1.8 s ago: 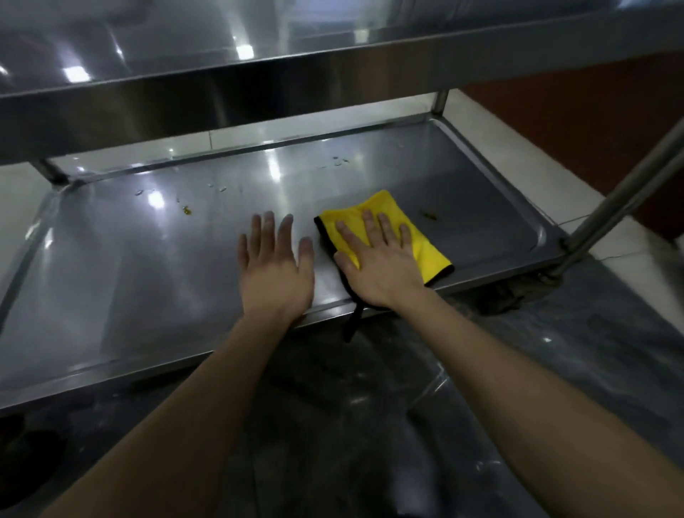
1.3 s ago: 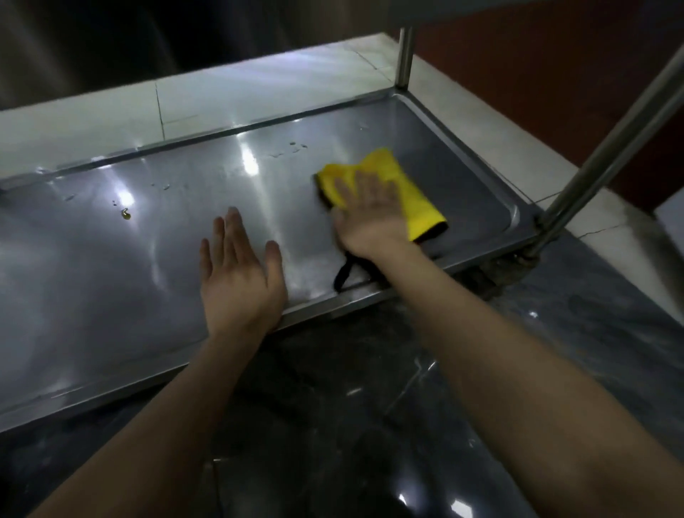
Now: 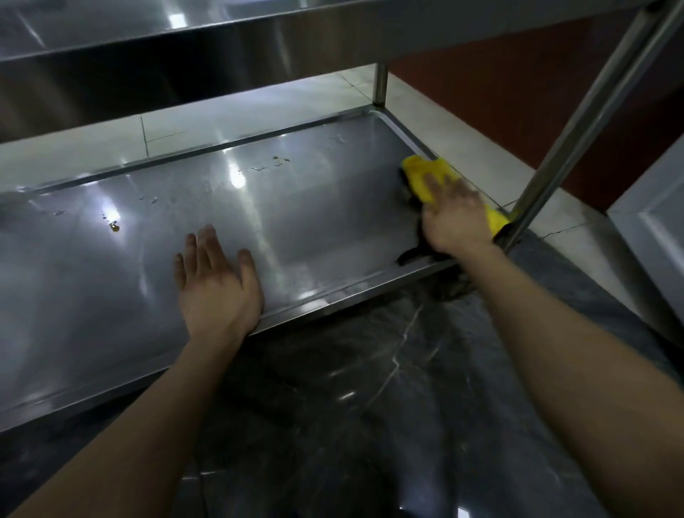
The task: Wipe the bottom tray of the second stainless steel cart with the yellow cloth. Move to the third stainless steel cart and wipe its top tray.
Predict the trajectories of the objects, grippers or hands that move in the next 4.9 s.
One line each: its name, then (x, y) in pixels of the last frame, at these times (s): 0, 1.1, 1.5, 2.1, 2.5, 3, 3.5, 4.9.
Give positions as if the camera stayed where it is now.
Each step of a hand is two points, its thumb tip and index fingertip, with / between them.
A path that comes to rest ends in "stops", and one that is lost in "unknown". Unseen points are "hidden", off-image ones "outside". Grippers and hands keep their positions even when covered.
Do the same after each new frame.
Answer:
yellow cloth with black trim: (449, 201) (298, 233) (231, 254) (166, 294) (69, 316) (69, 397) hidden hidden
left hand: (240, 253)/(204, 231) (185, 265)/(159, 240) (72, 323)/(28, 303) outside outside outside unknown
right hand: (429, 203)/(431, 169) (282, 249)/(263, 220) (205, 272)/(188, 244) (143, 316)/(124, 290) (40, 342)/(18, 321) (89, 435)/(7, 424) unknown

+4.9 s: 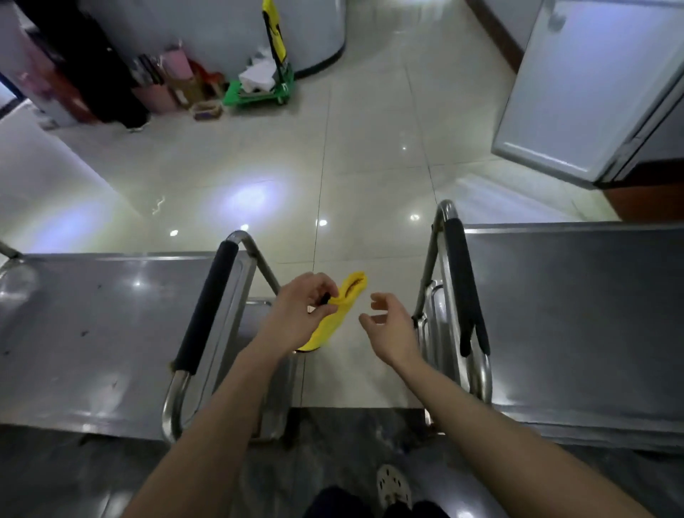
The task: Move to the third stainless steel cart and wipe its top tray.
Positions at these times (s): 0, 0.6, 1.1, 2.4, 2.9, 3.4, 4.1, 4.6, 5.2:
yellow cloth with black trim: (333, 310) (356, 179) (424, 105) (652, 158) (660, 185) (613, 248) (594, 300) (606, 322) (595, 330)
left hand: (333, 311)/(334, 300) (346, 163)/(349, 151) (423, 84)/(422, 86) (663, 152)/(675, 148) outside (625, 250)/(640, 261) (612, 304)/(615, 308) (617, 306)/(623, 307) (648, 316)/(642, 313)
right hand: (365, 316)/(373, 298) (384, 187)/(386, 189) (440, 119)/(443, 113) (629, 166)/(645, 171) (651, 193)/(649, 207) (614, 243)/(602, 262) (591, 303)/(590, 306) (596, 321)/(598, 334) (606, 323)/(611, 339)

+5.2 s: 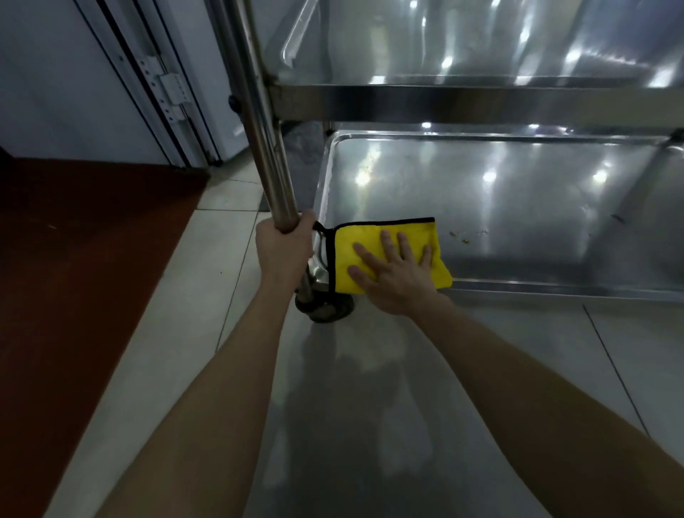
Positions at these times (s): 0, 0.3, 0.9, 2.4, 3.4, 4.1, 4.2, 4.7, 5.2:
yellow cloth with black trim: (385, 255) (373, 238) (370, 255) (377, 207) (408, 253) (509, 259) (508, 259) (464, 186) (497, 259)
left hand: (311, 216)/(309, 232) (309, 231)/(304, 245) (309, 226)/(303, 234) (313, 225)/(311, 235) (374, 217)/(366, 214) (419, 231)/(397, 215) (434, 231)/(416, 215) (423, 230)/(407, 219) (405, 237)/(400, 218)
right hand: (354, 270)/(360, 240) (337, 248)/(349, 220) (336, 271)/(340, 242) (337, 214)/(355, 188) (371, 264)/(370, 223) (471, 251)/(476, 219) (468, 253)/(477, 218) (435, 177)/(438, 157) (467, 264)/(450, 234)

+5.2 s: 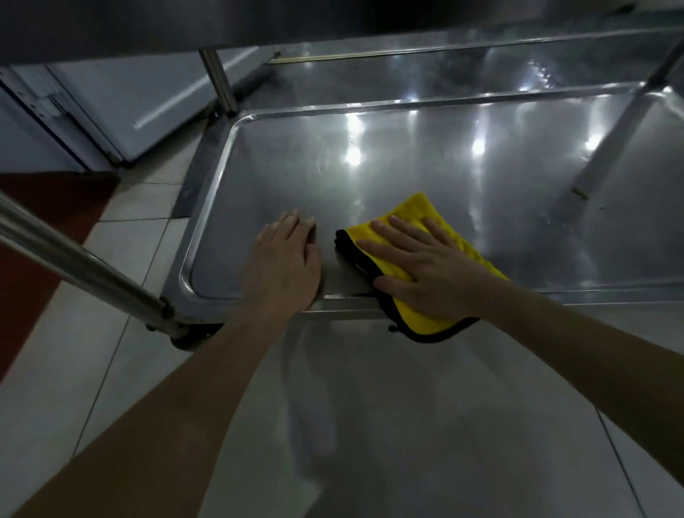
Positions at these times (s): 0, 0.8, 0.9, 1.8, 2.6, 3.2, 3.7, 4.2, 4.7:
yellow cloth with black trim: (419, 267) (412, 248) (465, 243) (605, 226) (650, 234) (575, 248) (576, 251) (592, 220) (616, 234)
left hand: (309, 243)/(306, 218) (305, 241)/(305, 216) (305, 239)/(305, 216) (451, 232)/(439, 216) (443, 232)/(431, 219) (449, 250)/(436, 235) (508, 237)/(500, 219) (513, 228)/(488, 205) (526, 228)/(490, 202)
right hand: (378, 277)/(362, 236) (370, 262)/(362, 218) (431, 249)/(425, 205) (578, 235)/(566, 192) (605, 234)/(606, 193) (591, 211)/(603, 188) (572, 257)/(561, 215) (594, 229)/(595, 189) (607, 255)/(594, 213)

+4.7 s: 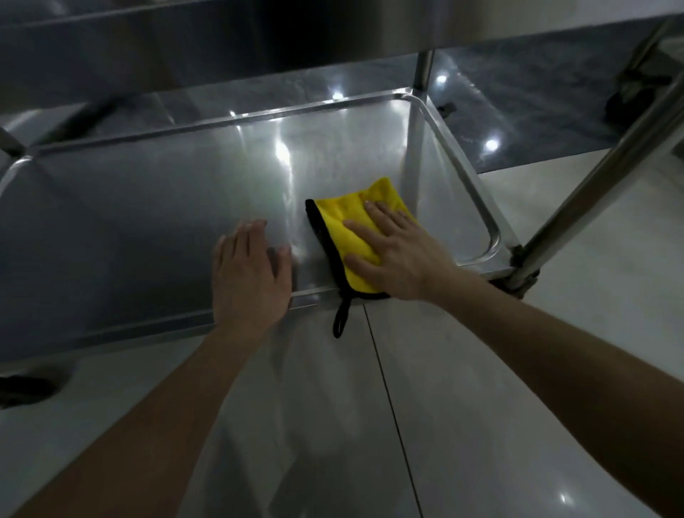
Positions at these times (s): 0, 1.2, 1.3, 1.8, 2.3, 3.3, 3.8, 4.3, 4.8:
yellow cloth with black trim: (363, 237) (429, 216) (430, 206) (368, 174) (384, 213) (251, 244) (174, 211) (191, 289) (209, 332)
left hand: (279, 244)/(256, 222) (344, 229)/(321, 202) (345, 232)/(319, 202) (342, 221)/(310, 191) (254, 246)/(243, 226) (90, 266)/(73, 250) (72, 264)/(60, 245) (72, 265)/(68, 252) (83, 362)/(102, 339)
right hand: (349, 259)/(352, 218) (408, 224)/(416, 190) (417, 214)/(418, 180) (348, 182)/(348, 159) (364, 222)/(361, 196) (223, 258)/(218, 236) (143, 224)/(143, 204) (185, 332)/(158, 300) (227, 360)/(199, 312)

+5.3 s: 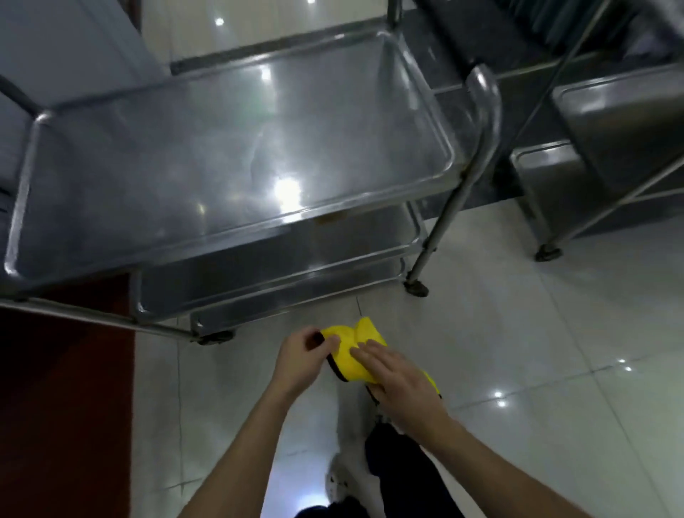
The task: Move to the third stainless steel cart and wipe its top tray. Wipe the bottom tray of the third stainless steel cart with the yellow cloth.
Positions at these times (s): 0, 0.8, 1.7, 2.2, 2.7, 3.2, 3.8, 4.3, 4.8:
yellow cloth with black trim: (361, 352) (679, 412) outside outside outside outside outside outside outside
left hand: (337, 338)/(326, 350) outside/(670, 332) outside outside outside outside outside outside outside
right hand: (370, 384)/(356, 352) outside outside outside outside outside outside outside outside

